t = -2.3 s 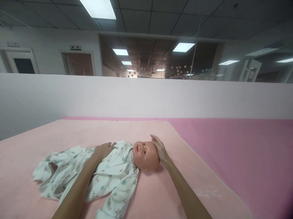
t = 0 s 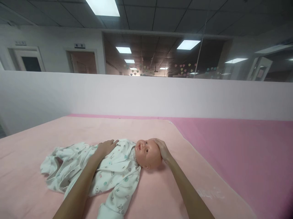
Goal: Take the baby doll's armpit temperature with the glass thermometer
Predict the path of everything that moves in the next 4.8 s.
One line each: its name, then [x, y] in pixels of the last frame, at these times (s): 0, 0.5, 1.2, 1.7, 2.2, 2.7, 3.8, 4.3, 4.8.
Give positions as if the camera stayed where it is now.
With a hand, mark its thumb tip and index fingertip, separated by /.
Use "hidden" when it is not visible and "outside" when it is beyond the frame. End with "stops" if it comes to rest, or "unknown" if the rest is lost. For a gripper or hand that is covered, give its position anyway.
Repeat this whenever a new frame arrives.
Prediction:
right hand: [153, 139]/[149, 141] [154, 138]/[152, 133] [153, 139]/[149, 141] [154, 138]/[151, 136] [153, 139]/[149, 141] [153, 138]/[150, 141] [154, 138]/[151, 140] [154, 139]/[153, 144] [154, 138]/[151, 141]

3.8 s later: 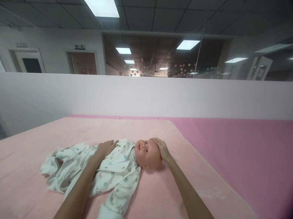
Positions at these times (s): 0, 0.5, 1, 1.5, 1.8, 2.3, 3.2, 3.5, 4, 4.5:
glass thermometer with blue end: hidden hidden hidden hidden hidden hidden [120, 137] [121, 122] [120, 115] [118, 116]
left hand: [117, 141]/[116, 146] [117, 142]/[116, 146] [117, 140]/[117, 142] [125, 159]/[129, 152] [121, 141]/[122, 139] [117, 137]/[119, 138] [119, 138]/[121, 140] [123, 146]/[124, 148] [123, 146]/[125, 145] [124, 146]/[126, 146]
right hand: [154, 138]/[150, 141] [154, 139]/[153, 144] [153, 139]/[151, 141] [154, 138]/[152, 143] [153, 137]/[151, 137] [124, 140]/[124, 144] [132, 131]/[132, 136] [139, 116]/[136, 117] [137, 115]/[136, 111] [136, 116]/[134, 111]

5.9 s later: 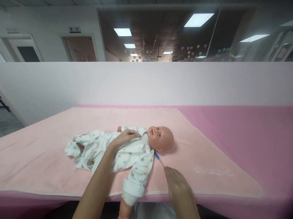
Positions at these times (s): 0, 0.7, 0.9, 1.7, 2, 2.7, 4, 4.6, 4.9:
glass thermometer with blue end: [160, 161] [156, 163] [160, 175] stops
right hand: [175, 178]/[164, 168] [162, 177]/[156, 171] [160, 168]/[157, 171] [138, 138]/[138, 138] [140, 137]/[140, 138] [140, 137]/[139, 135] [140, 138]/[137, 135] stops

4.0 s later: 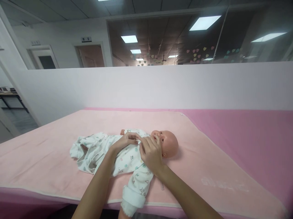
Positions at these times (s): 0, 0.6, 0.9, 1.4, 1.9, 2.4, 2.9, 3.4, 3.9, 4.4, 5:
left hand: [139, 142]/[142, 140] [140, 139]/[141, 141] [138, 136]/[140, 139] [129, 142]/[129, 142] [128, 149]/[129, 143] [127, 149]/[129, 142] [127, 148]/[133, 138] [126, 149]/[131, 137] [126, 148]/[131, 139] [127, 145]/[132, 138] [127, 144]/[131, 138]
right hand: [142, 143]/[139, 139] [141, 143]/[138, 139] [142, 141]/[137, 138] [131, 144]/[132, 145] [132, 143]/[132, 145] [131, 144]/[132, 146] [131, 145]/[131, 146] [131, 145]/[131, 146] stops

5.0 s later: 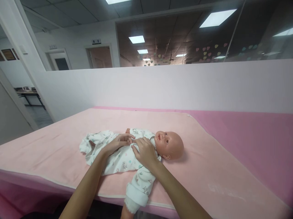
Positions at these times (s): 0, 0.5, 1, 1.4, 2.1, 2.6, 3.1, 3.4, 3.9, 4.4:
left hand: [131, 143]/[136, 137] [121, 142]/[124, 144] [120, 152]/[123, 144] [120, 152]/[122, 146] [119, 150]/[123, 146] [118, 149]/[121, 139] [118, 147]/[122, 142] [119, 152]/[123, 145] [119, 152]/[122, 145] [119, 151]/[124, 142]
right hand: [134, 145]/[134, 144] [123, 146]/[124, 146] stops

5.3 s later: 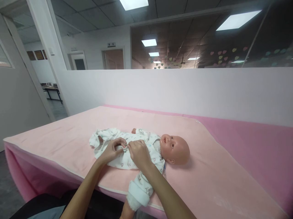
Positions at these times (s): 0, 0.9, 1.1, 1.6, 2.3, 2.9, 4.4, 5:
glass thermometer with blue end: [165, 173] [165, 173] [165, 173] [165, 173] [189, 133] [185, 107] [170, 121] [175, 160]
left hand: [124, 148]/[126, 144] [126, 148]/[128, 147] [127, 149]/[129, 147] [148, 130]/[148, 132] [150, 134]/[150, 136] stops
right hand: [129, 145]/[130, 147] [130, 145]/[130, 147] [131, 146]/[130, 147] [167, 188]/[167, 185] [193, 109]/[203, 121] [181, 105]/[189, 109] [180, 111]/[187, 111] [180, 142]/[183, 150]

